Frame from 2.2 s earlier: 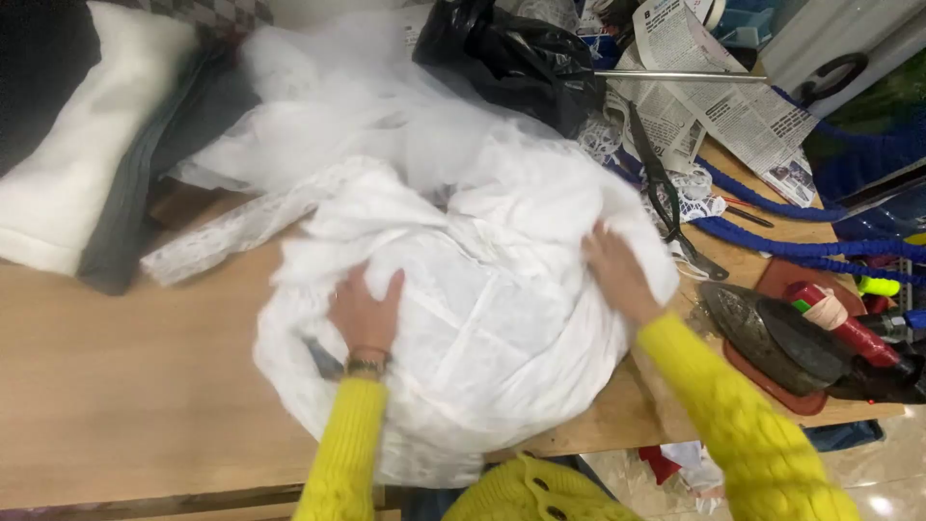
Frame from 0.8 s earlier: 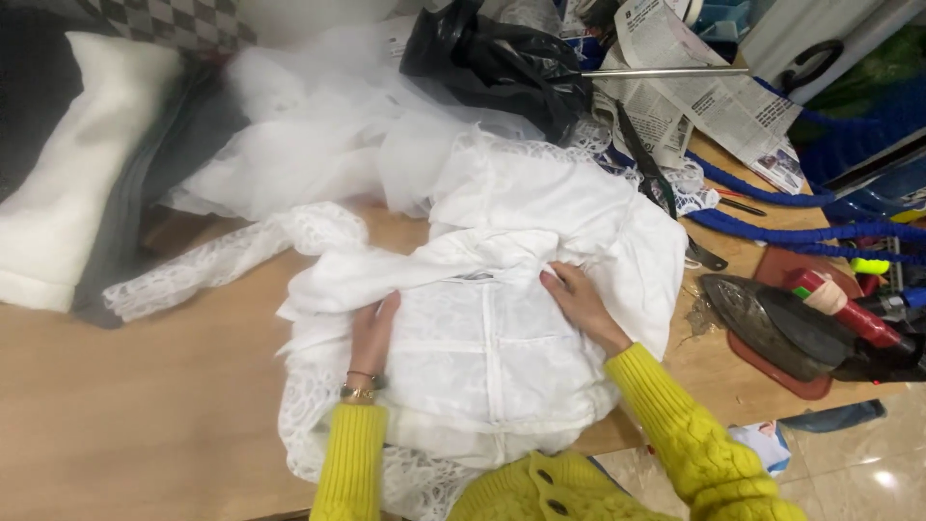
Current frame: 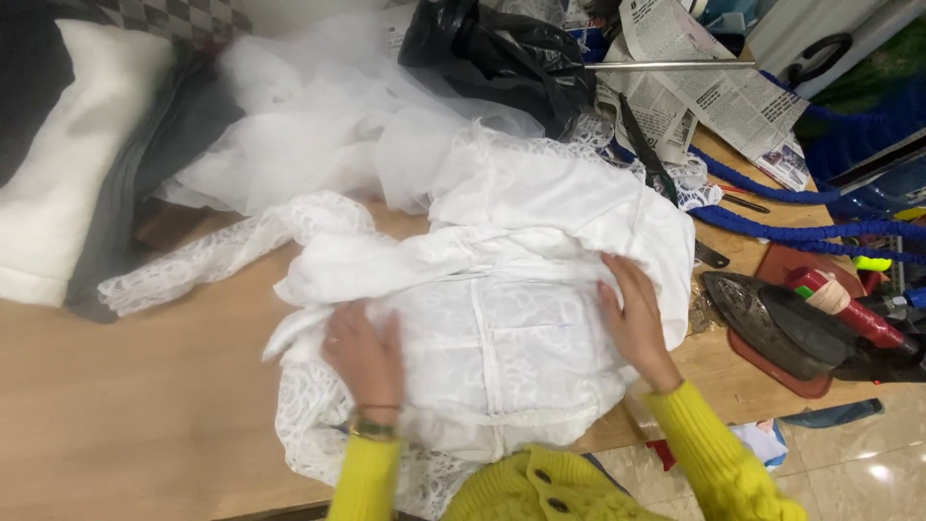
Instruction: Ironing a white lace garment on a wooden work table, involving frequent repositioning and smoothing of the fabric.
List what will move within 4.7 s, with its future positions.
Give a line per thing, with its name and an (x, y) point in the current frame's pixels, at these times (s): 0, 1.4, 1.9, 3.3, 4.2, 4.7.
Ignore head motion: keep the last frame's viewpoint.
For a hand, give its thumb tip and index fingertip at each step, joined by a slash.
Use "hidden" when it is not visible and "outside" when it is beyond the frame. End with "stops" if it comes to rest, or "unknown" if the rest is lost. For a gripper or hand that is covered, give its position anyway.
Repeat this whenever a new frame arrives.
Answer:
steam iron with red handle: (800, 321) (800, 321) (800, 321) (686, 365) (605, 352) (663, 358)
left hand: (394, 316)/(365, 301) (546, 381)/(530, 330) (559, 393)/(532, 332) (572, 364)/(565, 318) (446, 331)/(431, 308) (439, 332)/(429, 311)
right hand: (601, 288)/(603, 257) (566, 353)/(570, 296) (644, 349)/(642, 303) (664, 371)/(687, 337) (575, 357)/(595, 325) (644, 359)/(666, 326)

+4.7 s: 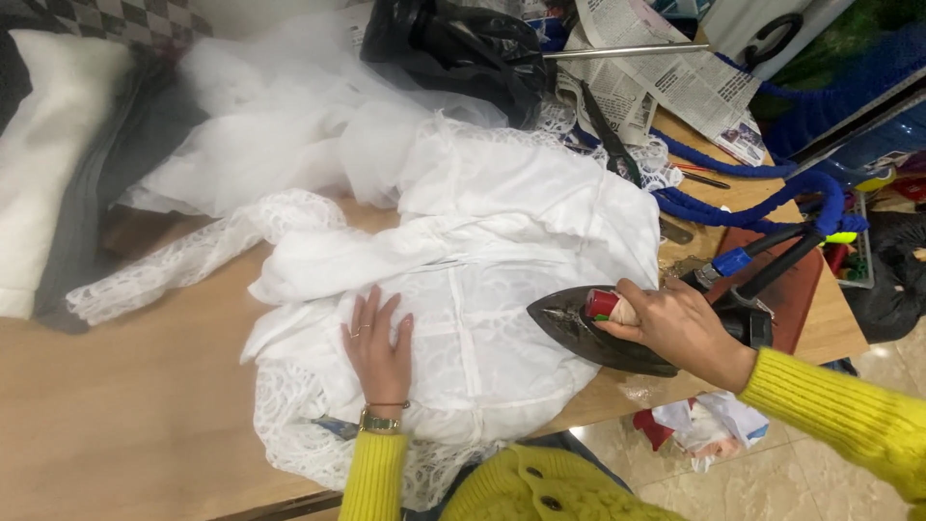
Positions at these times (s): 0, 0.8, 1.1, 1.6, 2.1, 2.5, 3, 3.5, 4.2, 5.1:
white lace garment: (451, 301) (451, 301) (451, 301) (451, 301) (451, 301) (451, 301) (447, 292) (459, 289) stops
steam iron with red handle: (625, 327) (766, 311) (767, 294) stops
left hand: (409, 318)/(398, 298) (536, 377)/(512, 323) (538, 380)/(520, 328) (468, 346)/(458, 319) (448, 346)/(430, 308) (425, 348)/(395, 308) (408, 326)/(368, 303) (430, 321)/(387, 295) (500, 310)/(468, 256) (460, 294)/(446, 258)
right hand: (607, 329)/(627, 297) (782, 276)/(779, 279) (783, 258)/(783, 256) (639, 292)/(616, 265) (489, 357)/(476, 307) (559, 318)/(563, 272) (559, 287)/(548, 292) (566, 267)/(569, 257) (573, 248)/(548, 242) (643, 274)/(649, 241)

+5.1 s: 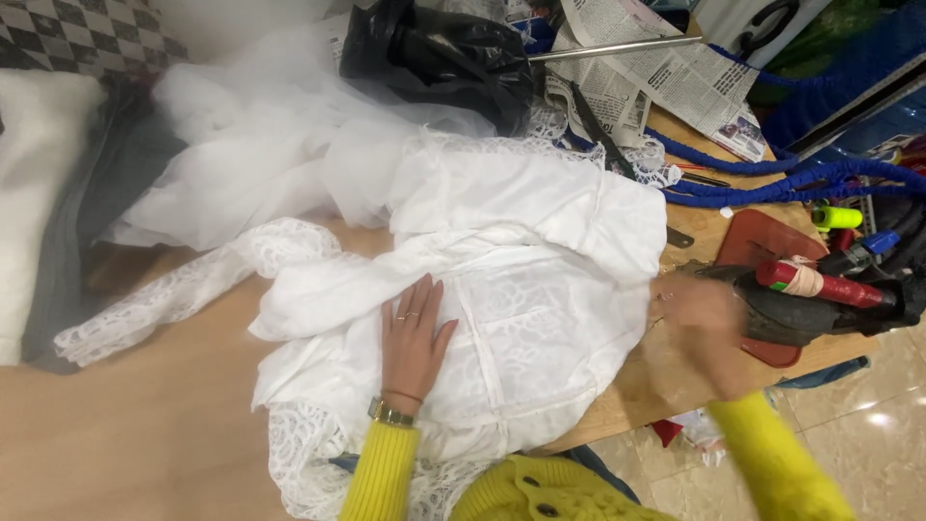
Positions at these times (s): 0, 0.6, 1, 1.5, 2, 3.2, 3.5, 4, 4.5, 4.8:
white lace garment: (463, 308) (463, 308) (463, 308) (463, 308) (463, 308) (458, 302) (454, 312) (453, 294) (451, 294) (457, 306)
steam iron with red handle: (781, 300) (778, 308) (625, 342) (573, 327) (638, 333) (769, 290) stops
left hand: (458, 320)/(441, 283) (454, 364)/(435, 321) (436, 336)/(389, 309) (430, 336)/(392, 311) (424, 335)/(390, 312) (394, 335)/(369, 317) (384, 322)/(368, 328) (387, 301)/(365, 305) (420, 329)/(384, 295) (428, 334)/(400, 309)
right hand: (645, 289)/(651, 254) (783, 278)/(795, 250) (618, 348)/(614, 295) (546, 344)/(544, 303) (608, 334)/(615, 292) (630, 312)/(627, 290) (536, 284)/(535, 271) (527, 236)/(524, 218) (612, 366)/(614, 361) (551, 397)/(601, 367)

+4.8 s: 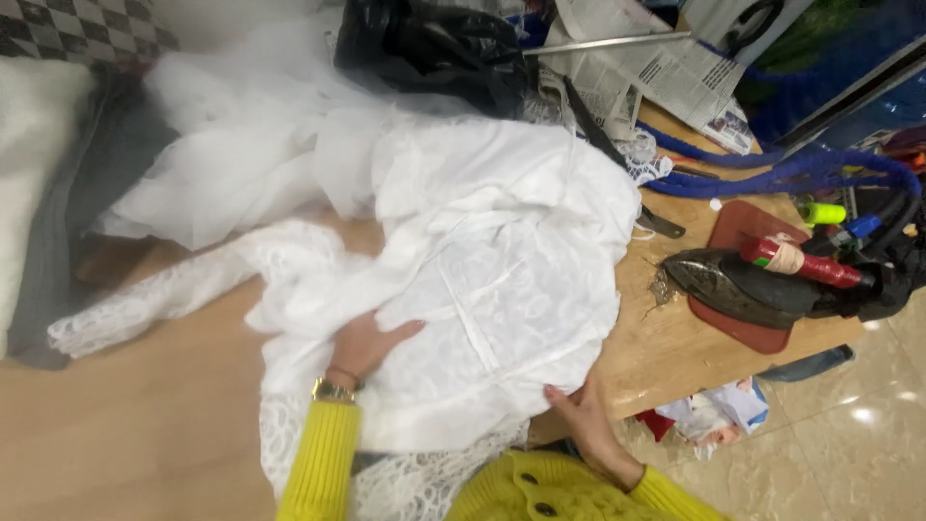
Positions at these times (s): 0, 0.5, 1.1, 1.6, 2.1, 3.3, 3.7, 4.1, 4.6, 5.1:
white lace garment: (451, 297) (475, 305) (482, 300) (487, 299) (488, 298) (503, 293) (491, 290) (486, 291) (476, 293) (475, 293)
left hand: (423, 323)/(394, 300) (461, 377)/(431, 349) (437, 352)/(431, 333) (414, 412)/(438, 356) (435, 346)/(450, 347) (418, 309)/(456, 333) (397, 296)/(450, 329) (427, 372)/(432, 343) (378, 328)/(367, 300) (550, 395)/(535, 351)
right hand: (546, 386)/(595, 356) (615, 337)/(619, 341) (548, 380)/(553, 391) (628, 299)/(631, 304) (613, 321)/(641, 293) (634, 323)/(627, 303) (567, 269)/(555, 240) (562, 262)/(550, 234) (592, 260)/(580, 237) (580, 345)/(559, 316)

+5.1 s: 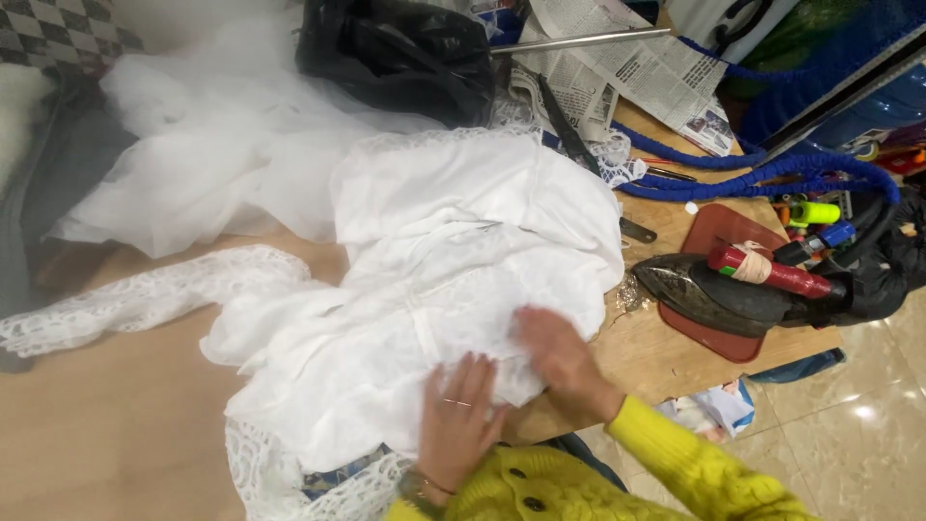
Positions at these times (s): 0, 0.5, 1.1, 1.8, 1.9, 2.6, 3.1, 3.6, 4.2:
steam iron with red handle: (731, 289) (731, 289) (731, 289) (731, 289) (731, 289) (731, 289) (731, 289) (730, 294) (643, 372)
left hand: (509, 405)/(494, 361) (495, 409)/(470, 353) (493, 407)/(472, 356) (490, 408)/(471, 356) (491, 407)/(472, 356) (488, 408)/(471, 358) (495, 412)/(474, 360) (479, 398)/(448, 370) (471, 417)/(436, 369)
right hand: (536, 357)/(516, 326) (588, 319)/(584, 289) (611, 299)/(609, 300) (644, 284)/(648, 292) (637, 307)/(634, 296) (625, 352)/(626, 356) (563, 376)/(553, 344) (732, 281)/(730, 247) (644, 373)/(666, 337)

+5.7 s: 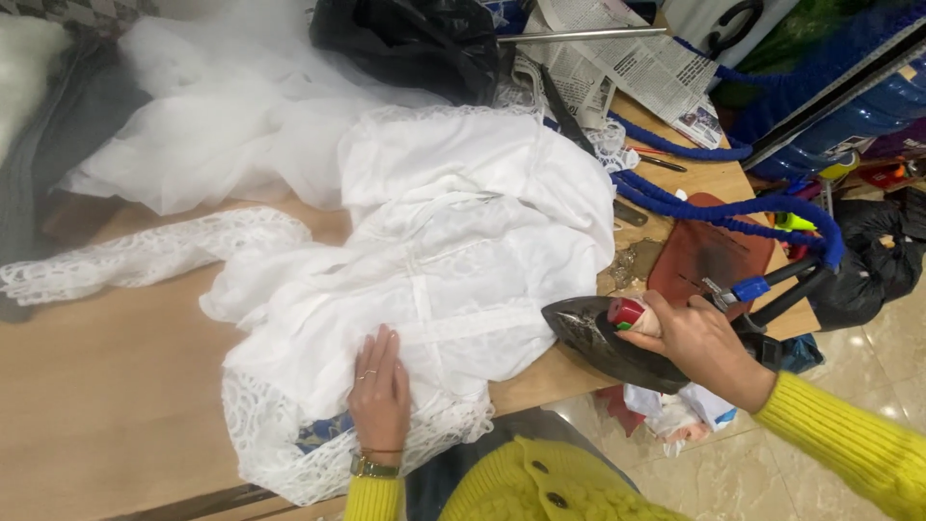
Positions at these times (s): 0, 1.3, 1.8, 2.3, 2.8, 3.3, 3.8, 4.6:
white lace garment: (434, 275) (434, 275) (428, 280) (400, 284) (396, 286) (378, 292) (401, 291) (409, 294)
steam iron with red handle: (634, 342) (704, 270) stops
blue patterned cloth pad: (326, 430) (326, 430) (320, 431) (186, 364) (81, 431) stops
left hand: (398, 360)/(398, 335) (389, 356)/(374, 337) (331, 430)/(258, 460) (169, 360)/(107, 357) (428, 414)/(390, 420) (442, 384)/(433, 384) (373, 435)/(374, 441) (319, 436)/(324, 450)
right hand: (625, 341)/(647, 295) (703, 235)/(731, 240) (539, 286)/(547, 257) (496, 282)/(512, 255) (509, 296)/(513, 274) (486, 307)/(485, 302) (525, 243)/(542, 210) (519, 321)/(509, 291)

